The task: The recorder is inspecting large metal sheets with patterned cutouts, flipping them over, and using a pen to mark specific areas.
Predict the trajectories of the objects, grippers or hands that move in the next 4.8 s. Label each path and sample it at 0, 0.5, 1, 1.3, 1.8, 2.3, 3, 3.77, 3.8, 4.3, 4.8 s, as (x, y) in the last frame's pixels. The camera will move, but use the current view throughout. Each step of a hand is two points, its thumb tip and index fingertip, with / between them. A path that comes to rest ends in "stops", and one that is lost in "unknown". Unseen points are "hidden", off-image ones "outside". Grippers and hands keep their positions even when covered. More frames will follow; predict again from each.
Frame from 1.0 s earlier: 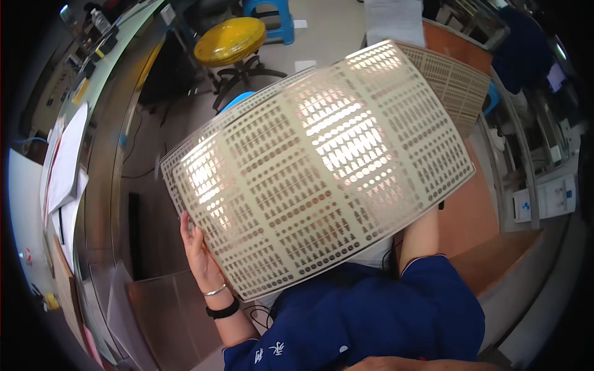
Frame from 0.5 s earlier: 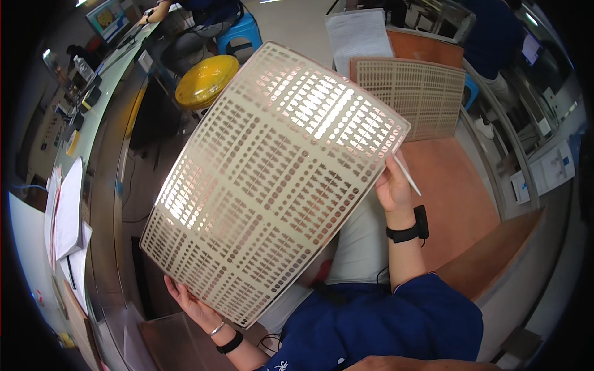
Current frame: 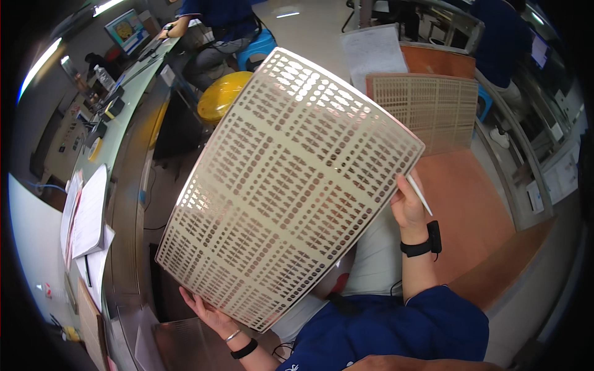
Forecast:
large patterned metal sheet: (283, 190) (272, 198) (271, 222) (271, 221) (332, 160) (448, 169) (417, 116) (403, 116) stops
large patterned metal sheet: hidden hidden hidden (272, 205) (272, 205) (272, 205) (272, 205) (267, 213) (266, 214) (260, 215) (248, 207)
white pen: (420, 195) (425, 192) (432, 190) (439, 191) (449, 201) (512, 201) (446, 195) (366, 187) (366, 187) (374, 178) (388, 163)
left hand: (195, 297)/(182, 287) (194, 297)/(182, 284) (199, 287)/(187, 269) (204, 274)/(195, 259) (246, 251)/(240, 233) (227, 267)/(227, 259) (220, 269)/(221, 260) (203, 278)/(200, 275) (202, 277)/(200, 275) (183, 284)/(189, 275) (175, 296)/(173, 285)
right hand: (401, 175)/(395, 155) (410, 173)/(407, 156) (416, 171)/(413, 162) (428, 168)/(417, 159) (435, 167)/(421, 150) (498, 173)/(499, 164) (423, 124)/(428, 119) (356, 178)/(352, 164) (357, 178)/(353, 164) (362, 168)/(359, 157) (376, 157)/(373, 147)

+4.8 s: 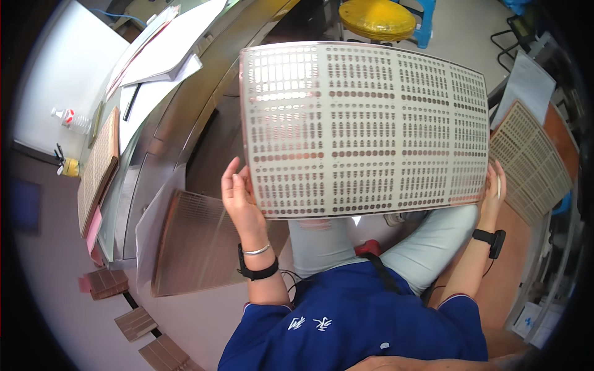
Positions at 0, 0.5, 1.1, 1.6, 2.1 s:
large patterned metal sheet: (371, 128) (389, 153) (404, 149) (401, 136) (383, 140)
white pen: (498, 184) (514, 206) (518, 204) (515, 211) (519, 203)
left hand: (233, 175)/(236, 161) (231, 175)/(232, 164) (226, 174)/(226, 164) (225, 173)/(225, 165) (232, 166)/(237, 159)
right hand: (495, 171)/(495, 161) (506, 187)/(504, 171) (511, 185)/(505, 168) (506, 188)/(505, 174) (513, 182)/(511, 172)

